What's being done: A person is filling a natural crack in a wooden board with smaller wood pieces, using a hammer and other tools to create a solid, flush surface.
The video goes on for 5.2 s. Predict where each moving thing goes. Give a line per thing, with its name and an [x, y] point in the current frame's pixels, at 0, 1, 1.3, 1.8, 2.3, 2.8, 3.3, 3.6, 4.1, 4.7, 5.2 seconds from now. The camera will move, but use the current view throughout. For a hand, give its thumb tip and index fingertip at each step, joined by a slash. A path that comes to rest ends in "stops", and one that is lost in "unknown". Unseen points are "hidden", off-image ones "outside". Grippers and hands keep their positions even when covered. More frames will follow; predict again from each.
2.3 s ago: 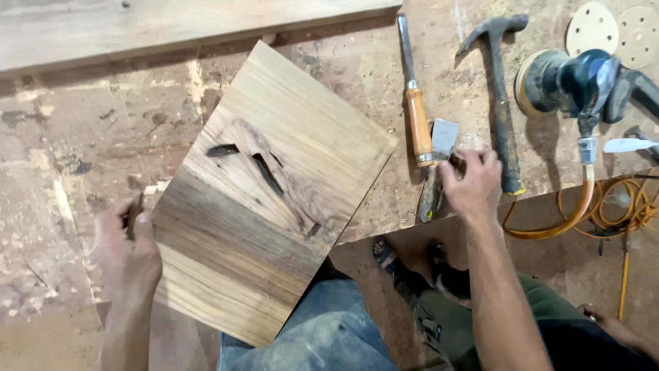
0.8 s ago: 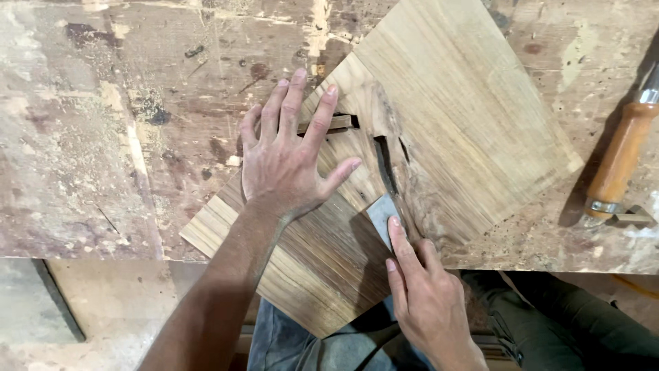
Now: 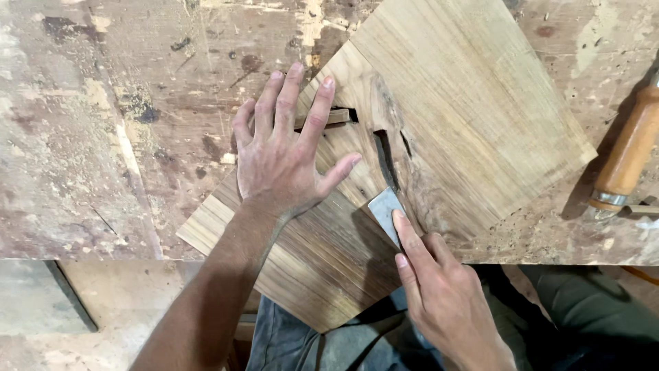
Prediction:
putty knife: [404, 241] [402, 237] [403, 236] [398, 228] [437, 268] [413, 245] [402, 246] [399, 243] [403, 236] [657, 199] outside
thin wood strip: [329, 117] [329, 117] [329, 117] [329, 117] [328, 121] [328, 127] [330, 129] [329, 126] [333, 127] [311, 121] [431, 313]
left hand: [361, 155]/[329, 82] [362, 154]/[328, 81] [361, 153]/[329, 80] [360, 154]/[329, 79] [325, 133]/[316, 114] [334, 139]/[311, 129] [336, 140]/[315, 105] [334, 139]/[315, 104] [337, 137]/[318, 112] [323, 145]/[308, 141] outside
right hand: [399, 259]/[397, 210] [403, 257]/[397, 207] [402, 252]/[396, 202] [396, 246]/[393, 195] [425, 278]/[422, 246] [412, 278]/[419, 225] [398, 274]/[405, 233] [397, 273]/[403, 231] [401, 261]/[404, 222] [636, 206]/outside outside

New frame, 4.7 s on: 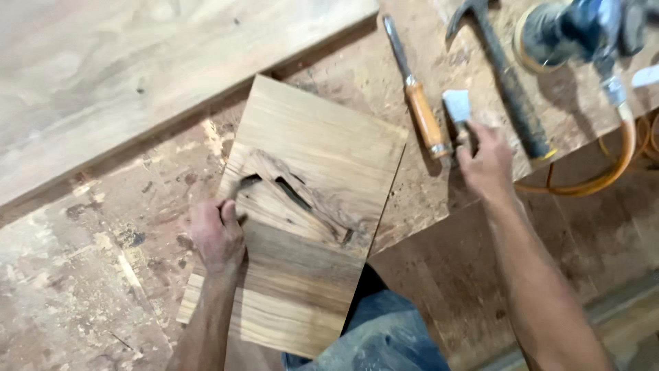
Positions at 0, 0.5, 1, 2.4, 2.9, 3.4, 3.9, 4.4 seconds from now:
thin wood strip: [232, 196] [333, 266] outside [402, 283] [304, 250] [277, 188] stops
left hand: [244, 206]/[238, 210] [425, 294]/[425, 285] outside/[495, 362] [372, 265]/[366, 263] [298, 227]/[300, 215] [282, 188]/[272, 171] stops
right hand: [459, 149]/[469, 120] [475, 323]/[462, 312] outside [427, 279]/[411, 272] [318, 264]/[323, 258] [298, 215]/[298, 204] [293, 211]/[298, 200] [296, 210]/[303, 208]

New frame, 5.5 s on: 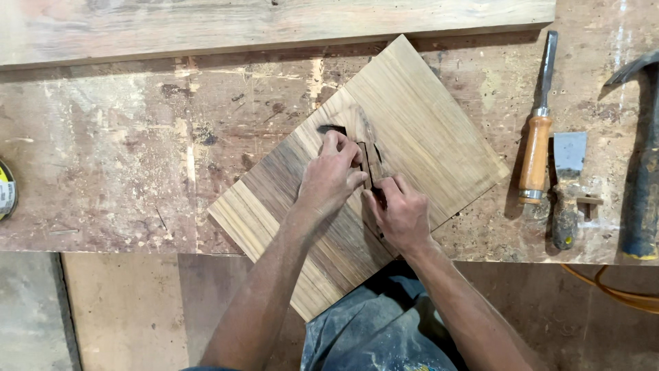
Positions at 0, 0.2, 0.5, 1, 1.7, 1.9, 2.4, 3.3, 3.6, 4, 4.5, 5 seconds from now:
cracked wooden board: [356, 175] [356, 175] [356, 175] [349, 180] [347, 185] [343, 188] [341, 201] [343, 196] [341, 195] [337, 196] [332, 185] [332, 185]
thin wood strip: [364, 165] [364, 163] [363, 169] [361, 169] [362, 183] [362, 183] [362, 183] [362, 183] [362, 183] [361, 189] [363, 180] [457, 254]
left hand: [366, 176]/[355, 164] [367, 177]/[353, 165] [367, 191]/[353, 171] [368, 191]/[350, 170] [372, 219]/[373, 192] [366, 227]/[368, 193] [355, 224]/[361, 207] [332, 228]/[361, 197] [334, 216]/[361, 199] [352, 192]/[371, 185] [360, 186]/[370, 190] [440, 258]/[431, 254]
right hand: [365, 192]/[376, 190] [365, 190]/[380, 188] [375, 208]/[394, 201] [414, 186]/[464, 137] [416, 204]/[469, 150] [415, 211]/[466, 160] [415, 235]/[461, 178] [436, 261]/[456, 199] [434, 259]/[456, 198] [435, 249]/[457, 196] [444, 262]/[470, 215] [468, 282]/[479, 248]

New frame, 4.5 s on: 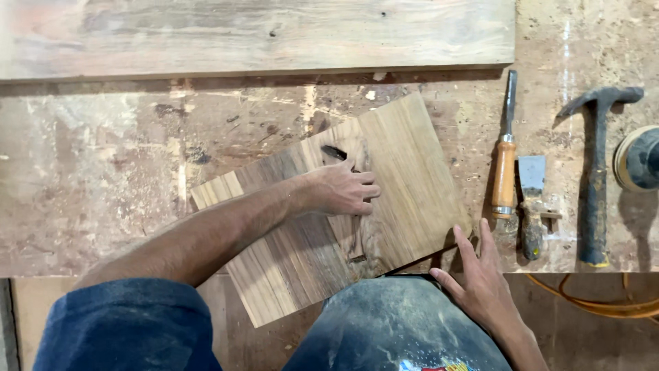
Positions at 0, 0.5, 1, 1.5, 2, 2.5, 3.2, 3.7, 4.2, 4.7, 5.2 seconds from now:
thin wood strip: [359, 196] [454, 261] [633, 302] outside outside outside outside outside outside outside outside
orbital sander with orange hose: [640, 160] [640, 160] [640, 160] [639, 155] outside outside [636, 343] [643, 335] [642, 328] stops
left hand: [354, 202]/[364, 205] [435, 266]/[425, 263] [577, 296]/[555, 305] outside outside/[643, 317] outside/[636, 326] [656, 312]/[632, 330] [654, 315]/[631, 334] [647, 313]/[629, 334] [649, 313]/[628, 332] [646, 308]/[626, 328]
right hand: [435, 272]/[455, 227] [460, 288]/[467, 257] [649, 275]/[646, 271] outside outside outside outside outside outside outside outside

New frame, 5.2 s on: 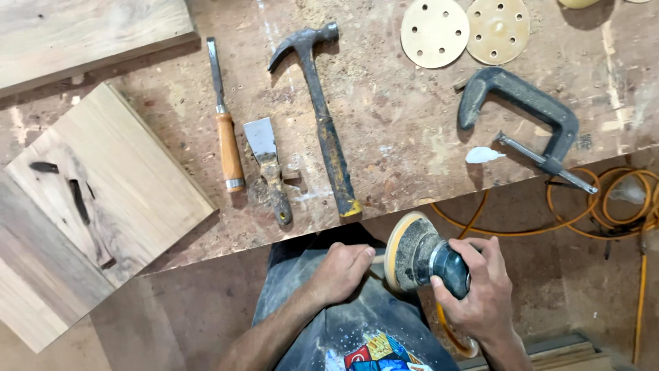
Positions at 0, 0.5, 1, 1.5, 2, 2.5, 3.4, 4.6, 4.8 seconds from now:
thin wood strip: [376, 259] [374, 258] [375, 258] [371, 258] [367, 259] [363, 258] [348, 255] stops
orbital sander with orange hose: [426, 259] [425, 258] [423, 260] [420, 260] [414, 260] [410, 252] [449, 239] [438, 247] [436, 252]
left hand: [372, 248]/[358, 273] [371, 248]/[358, 273] [370, 248]/[358, 272] [367, 249]/[359, 274] [364, 251]/[354, 276] [359, 251]/[348, 276] [338, 257]/[355, 256] [344, 260]/[347, 254] [341, 258]/[354, 254]
right hand: [435, 276]/[454, 242] [434, 276]/[453, 240] [433, 277]/[451, 241] [429, 277]/[447, 241] [426, 276]/[441, 239] [421, 272]/[437, 233] [448, 266]/[509, 217] [435, 279]/[485, 236] [437, 283]/[484, 242]

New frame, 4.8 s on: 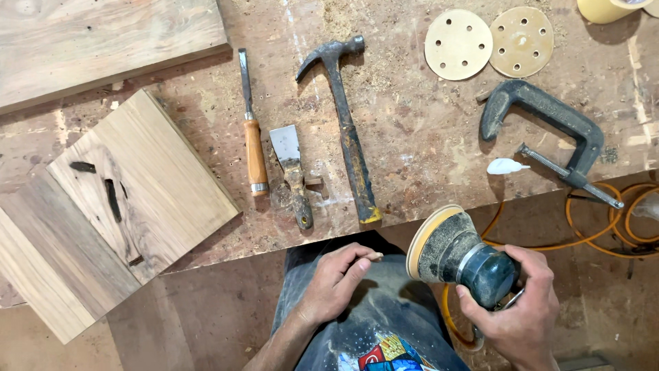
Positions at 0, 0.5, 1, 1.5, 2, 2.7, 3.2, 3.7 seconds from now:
orbital sander with orange hose: [461, 258] [442, 264] [409, 265] [407, 268] [412, 268] [403, 256] [433, 233] [439, 170]
left hand: [367, 259]/[378, 256] [375, 261]/[375, 260] [374, 265]/[373, 273] [377, 274]/[378, 276] [374, 272]/[372, 282] [381, 278]/[382, 278] [370, 274]/[364, 281] [346, 247]/[338, 263]
right hand: [461, 289]/[511, 249] [452, 292]/[473, 247] [421, 289]/[428, 242] [421, 289]/[423, 241] [426, 286]/[425, 237] [419, 274]/[416, 223] [441, 262]/[462, 195] [438, 191]/[468, 149]

